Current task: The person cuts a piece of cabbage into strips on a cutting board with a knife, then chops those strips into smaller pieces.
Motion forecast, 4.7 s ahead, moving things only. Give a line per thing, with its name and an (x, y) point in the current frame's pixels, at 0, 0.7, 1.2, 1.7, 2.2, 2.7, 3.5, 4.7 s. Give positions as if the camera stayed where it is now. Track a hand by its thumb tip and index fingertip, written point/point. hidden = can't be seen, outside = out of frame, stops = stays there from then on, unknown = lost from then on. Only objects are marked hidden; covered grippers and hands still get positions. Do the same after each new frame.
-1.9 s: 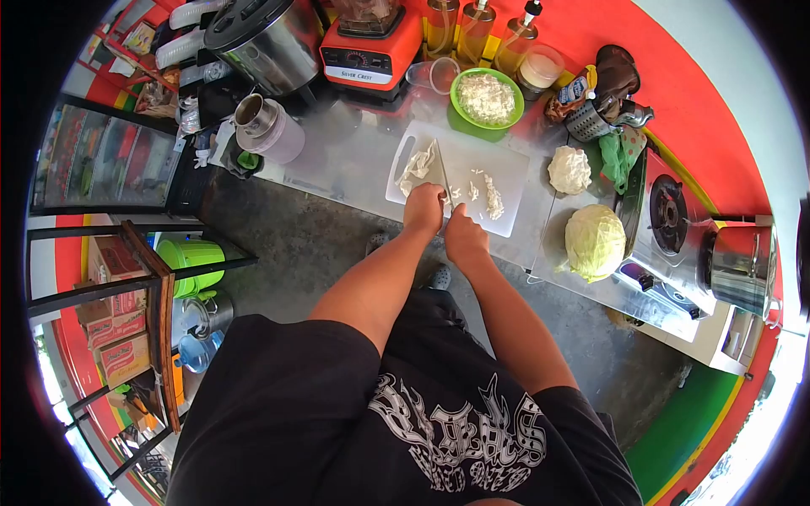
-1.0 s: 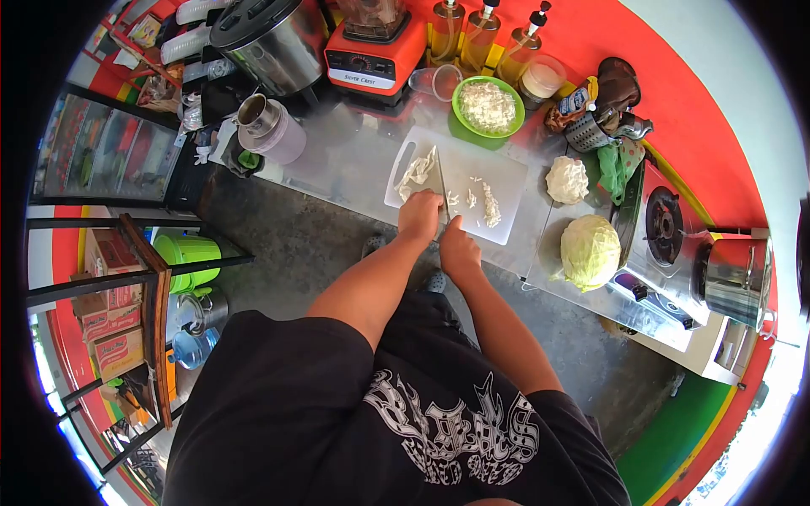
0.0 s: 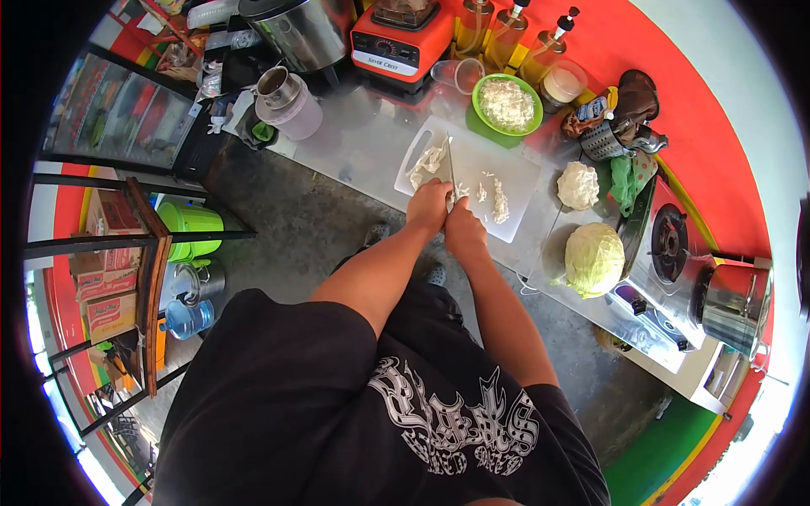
kitchen knife: (453, 181) (451, 182) (485, 192) (472, 198) (483, 198) (474, 198) (472, 200) (470, 187)
small bunch of cabbage strips: (415, 177) (415, 177) (415, 177) (416, 178) (450, 188) (468, 202) stops
left hand: (445, 196)/(446, 196) (444, 191)/(445, 191) (457, 196)/(456, 195) (411, 183)/(418, 170) (449, 196)/(450, 191) (464, 202)/(466, 197) stops
right hand: (451, 218)/(462, 209) (449, 225)/(460, 215) (469, 233)/(485, 228) (466, 239)/(479, 232) (479, 238)/(492, 230) (472, 238)/(486, 232) (472, 240)/(483, 231) (470, 230)/(479, 222)

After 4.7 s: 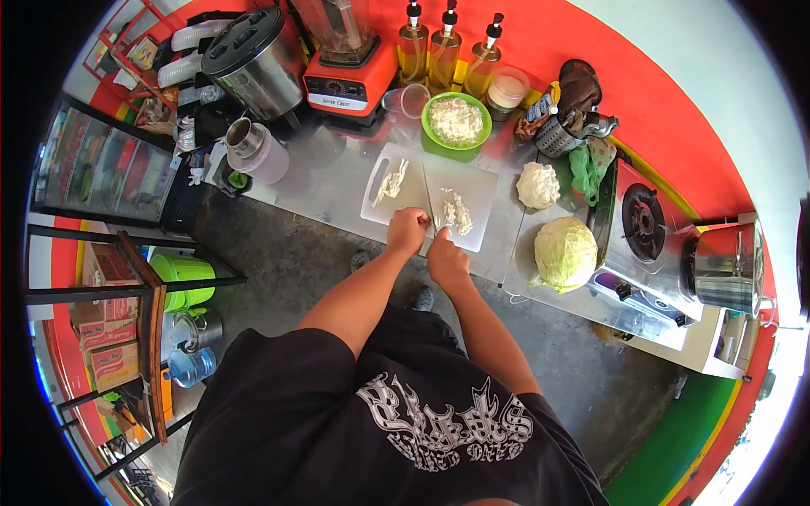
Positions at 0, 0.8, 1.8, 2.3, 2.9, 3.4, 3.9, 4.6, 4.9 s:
kitchen knife: (430, 205) (430, 208) (430, 209) (429, 206) (445, 214) (448, 218) (459, 225) (435, 225) (432, 223)
thin cabbage strip: hidden hidden hidden hidden (380, 195) (377, 191) (402, 197) (409, 217) (413, 220)
left hand: (427, 219)/(425, 218) (429, 221)/(428, 221) (426, 220)/(424, 218) (421, 220)/(421, 219) (377, 205)/(374, 192) (372, 198)/(369, 196) (403, 197)/(399, 193) (397, 219)/(406, 214) (392, 219)/(404, 218)
right hand: (436, 246)/(444, 237) (439, 246)/(445, 236) (434, 251)/(443, 242) (432, 243)/(443, 237) (439, 250)/(453, 245) (443, 256)/(457, 250) (451, 263)/(462, 255) (433, 263)/(447, 261) (431, 262)/(444, 259)

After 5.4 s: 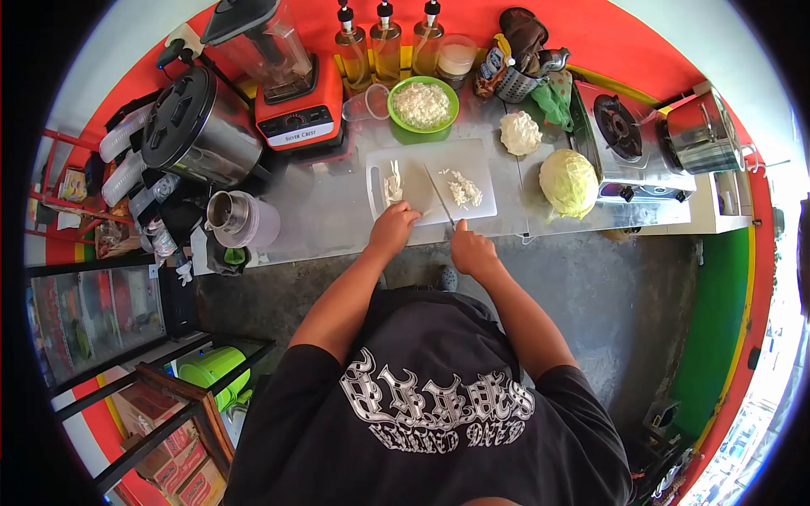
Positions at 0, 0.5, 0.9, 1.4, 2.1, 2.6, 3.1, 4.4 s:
kitchen knife: (442, 201) (441, 199) (439, 195) (434, 193) (431, 192) (431, 196) (431, 195) (425, 191)
right hand: (461, 245)/(466, 230) (459, 234)/(464, 220) (457, 230)/(462, 215) (447, 233)/(453, 218) (446, 228)/(451, 215) (447, 232)/(451, 218) (444, 223)/(447, 216) (438, 228)/(444, 216)

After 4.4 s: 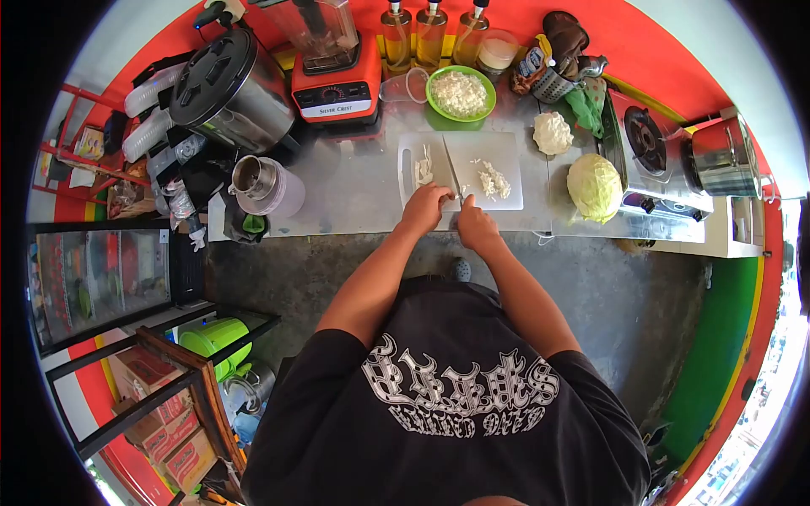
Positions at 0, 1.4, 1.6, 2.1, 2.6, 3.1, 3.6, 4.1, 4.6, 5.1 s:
kitchen knife: (456, 178) (453, 182) (453, 182) (450, 185) (448, 183) (445, 180) (445, 183) (444, 187) (443, 184) (481, 180)
left hand: (439, 199)/(450, 195) (442, 199)/(448, 196) (441, 199)/(448, 197) (443, 201)/(446, 196) (441, 201)/(445, 199) (441, 202)/(443, 199) (441, 202)/(443, 199) (443, 198)/(443, 196) (443, 195)/(441, 194) (454, 189)/(452, 189)
right hand: (465, 217)/(472, 205) (461, 224)/(470, 209) (464, 220)/(471, 208) (462, 227)/(466, 212) (461, 220)/(466, 209) (458, 218)/(463, 205) (457, 223)/(462, 210) (457, 226)/(461, 216) (454, 221)/(459, 211) (483, 215)/(494, 209)

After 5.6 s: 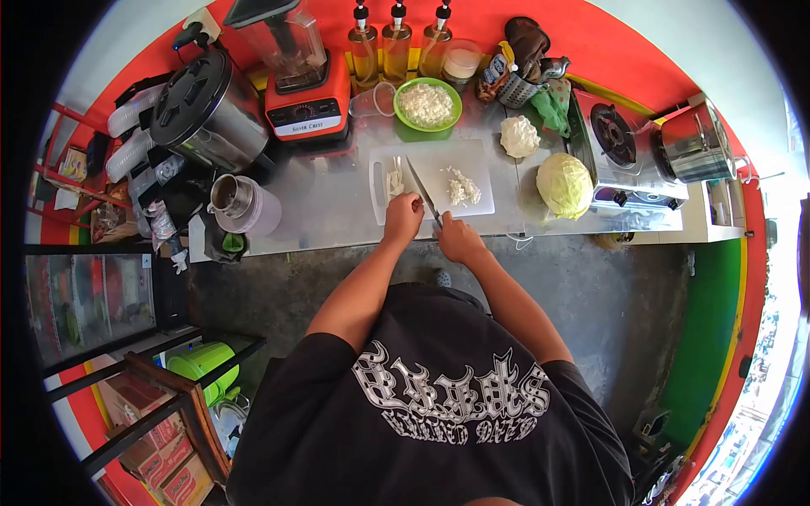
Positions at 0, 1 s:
left hand: (421, 202)/(420, 199) (389, 200)/(389, 198)

